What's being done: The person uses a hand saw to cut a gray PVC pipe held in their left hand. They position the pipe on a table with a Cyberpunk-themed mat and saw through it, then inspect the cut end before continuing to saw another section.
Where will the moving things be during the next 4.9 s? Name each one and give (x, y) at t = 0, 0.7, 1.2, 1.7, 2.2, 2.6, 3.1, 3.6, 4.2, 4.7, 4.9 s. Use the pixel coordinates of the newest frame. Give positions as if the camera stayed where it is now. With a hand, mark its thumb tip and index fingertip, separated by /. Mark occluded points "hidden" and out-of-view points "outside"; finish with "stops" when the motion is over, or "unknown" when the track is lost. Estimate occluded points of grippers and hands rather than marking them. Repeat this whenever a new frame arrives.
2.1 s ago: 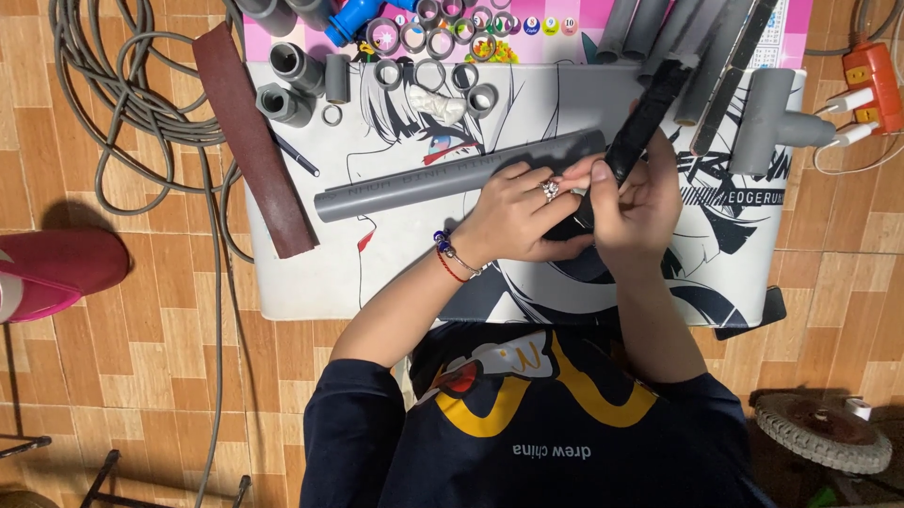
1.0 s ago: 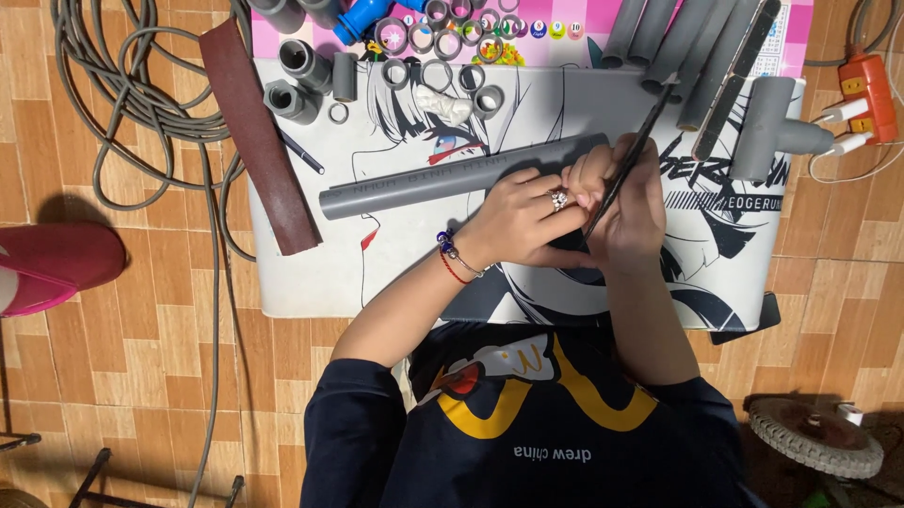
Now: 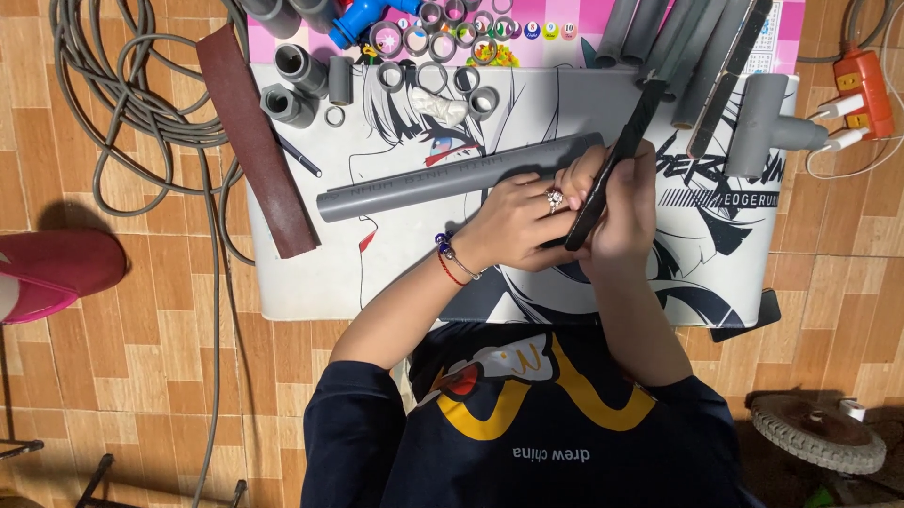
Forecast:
black-handled hand saw: (650, 96) (665, 99) (662, 101) (668, 104) (667, 107) (665, 109) (668, 108) (628, 164) (599, 164) (594, 150) (599, 166)
left hand: (590, 256)/(568, 227) (571, 230)/(596, 222) (574, 267)/(581, 251) (571, 256)/(567, 256) (565, 252)/(565, 258) (565, 263)/(559, 263) (568, 277)/(585, 259) (561, 168)/(558, 147) stops
right hand: (634, 164)/(608, 161) (642, 162)/(630, 152) (639, 170)/(630, 157) (642, 174)/(635, 159) (637, 179)/(633, 160) (637, 183)/(634, 163) (641, 185)/(631, 166) (639, 266)/(653, 249) (619, 259)/(626, 247) (615, 246)/(614, 240) (625, 261)/(623, 254)

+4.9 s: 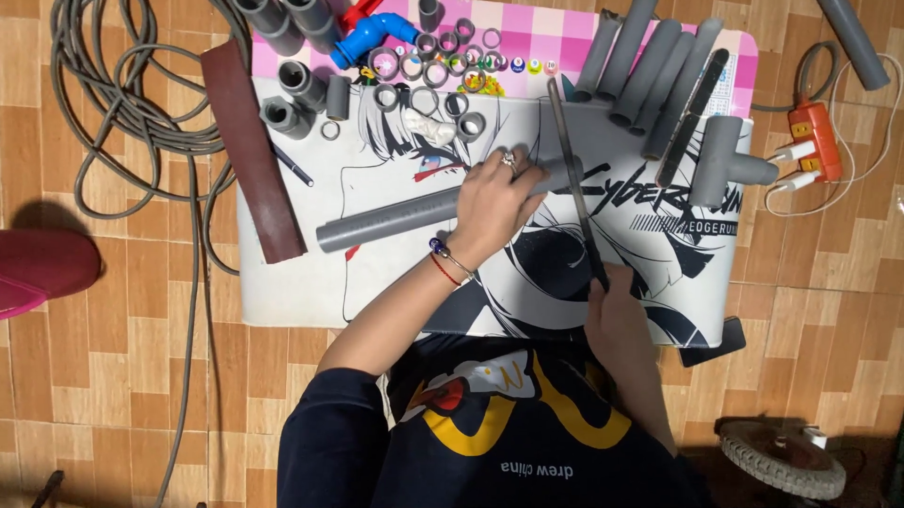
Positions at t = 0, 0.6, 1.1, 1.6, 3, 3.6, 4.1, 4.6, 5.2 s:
black-handled hand saw: (576, 192) (569, 181) (570, 200) (572, 197) (568, 181) (572, 190) (559, 163) (563, 166) (565, 173)
right hand: (600, 280)/(597, 274) (589, 272)/(588, 264) (592, 288)/(591, 290) (598, 284)/(597, 287) (593, 283)/(604, 246) (596, 291)/(600, 258) (587, 258)/(583, 226) (581, 264)/(581, 230) (587, 271)/(590, 241)

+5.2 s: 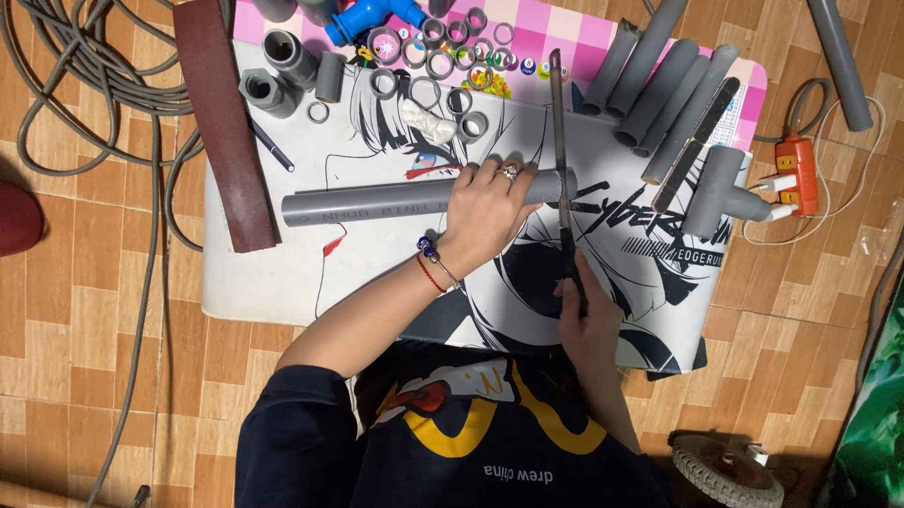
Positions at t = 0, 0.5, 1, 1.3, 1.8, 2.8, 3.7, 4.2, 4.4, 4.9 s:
black-handled hand saw: (562, 181) (566, 186) (565, 179) (680, 164) (574, 189) (565, 190) (601, 184) (576, 191) (563, 191) (558, 203)
right hand: (573, 282)/(578, 252) (585, 285)/(587, 257) (580, 277)/(589, 244) (649, 296)/(650, 259) (580, 283)/(589, 254) (583, 287)/(591, 255) (605, 282)/(612, 254) (589, 288)/(591, 259) (583, 289)/(585, 262) (575, 298)/(578, 273)

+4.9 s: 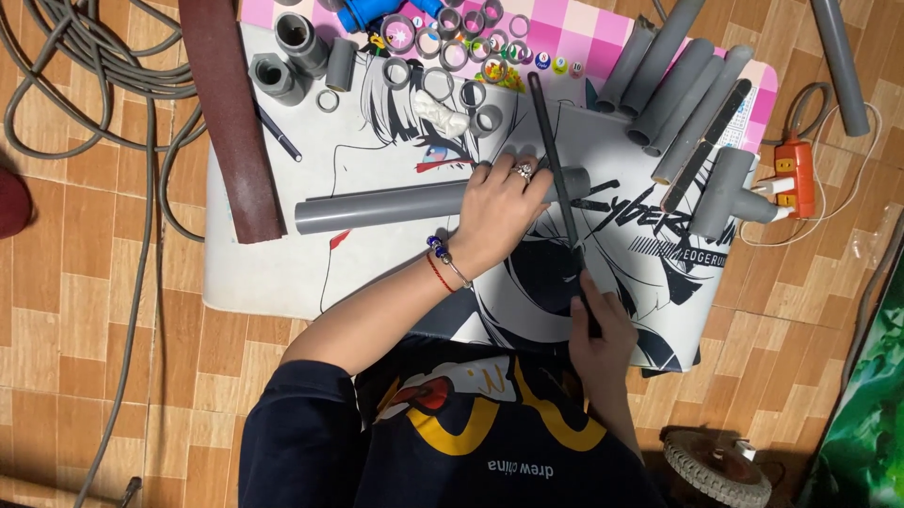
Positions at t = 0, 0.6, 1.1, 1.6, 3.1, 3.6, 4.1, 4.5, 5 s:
black-handled hand saw: (564, 202) (573, 199) (557, 202) (573, 197) (558, 195) (580, 191) (654, 184) (588, 173) (586, 189)
left hand: (546, 200)/(546, 175) (547, 199)/(546, 173) (547, 196)/(545, 172) (547, 197)/(544, 171) (553, 176)/(537, 157) (552, 171)/(535, 160) (552, 176)/(536, 160) stops
right hand: (578, 298)/(582, 274) (586, 296)/(590, 272) (566, 300)/(567, 274) (581, 295)/(582, 269) (563, 292)/(566, 268) (584, 287)/(589, 261) (623, 294)/(644, 263) (596, 277)/(603, 248) (596, 294)/(602, 263)

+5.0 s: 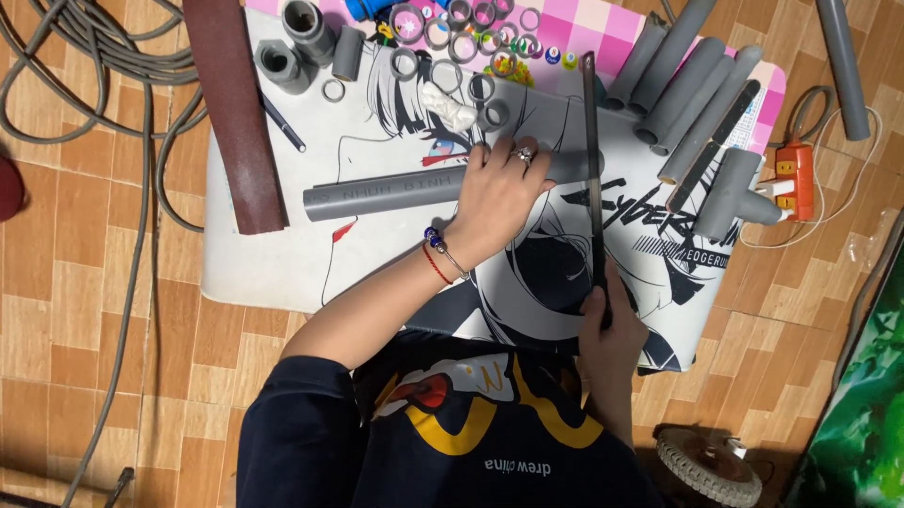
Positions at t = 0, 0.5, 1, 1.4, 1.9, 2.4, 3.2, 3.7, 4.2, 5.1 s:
black-handled hand saw: (595, 186) (589, 151) (588, 162) (579, 165) (588, 174) (593, 200) (595, 159) (589, 166) (588, 189) (583, 155)
left hand: (558, 177)/(546, 155) (555, 180)/(544, 160) (546, 195)/(537, 162) (547, 187)/(538, 160) (548, 185)/(548, 158) (549, 182)/(547, 157) (558, 185)/(547, 153) (554, 180)/(552, 146) stops
right hand: (601, 293)/(608, 262) (593, 257)/(604, 222) (588, 272)/(600, 234) (584, 264)/(593, 224) (593, 282)/(601, 246) (604, 309)/(611, 273) (597, 270)/(605, 231) (580, 278)/(590, 240) (587, 295)/(596, 258) (582, 252)/(592, 216)

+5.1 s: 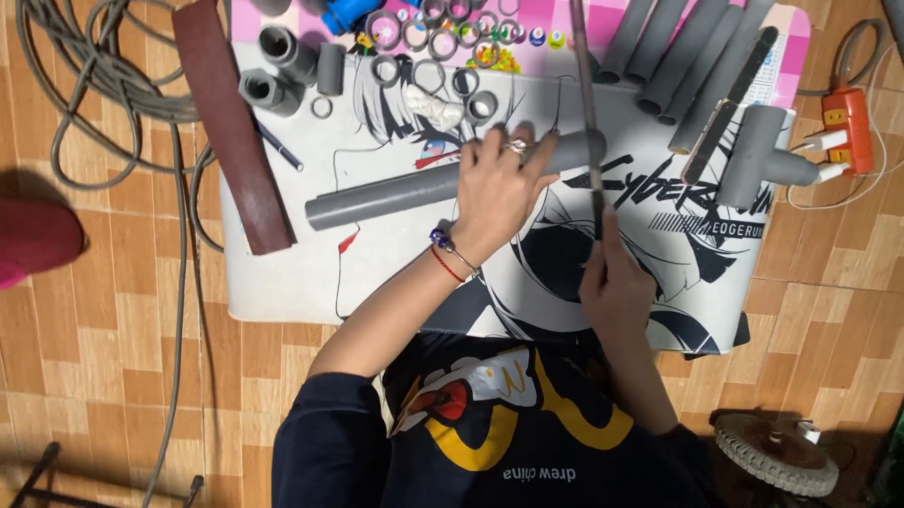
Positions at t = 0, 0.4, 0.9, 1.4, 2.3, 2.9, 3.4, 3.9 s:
black-handled hand saw: (592, 141) (591, 140) (591, 171) (594, 155) (589, 164) stops
right hand: (602, 243)/(608, 205) (600, 244)/(603, 207) (598, 276)/(600, 239) (600, 251)/(605, 215) (600, 265)/(606, 225) (582, 401)/(549, 338) (536, 474)/(535, 456) (584, 265)/(598, 281)

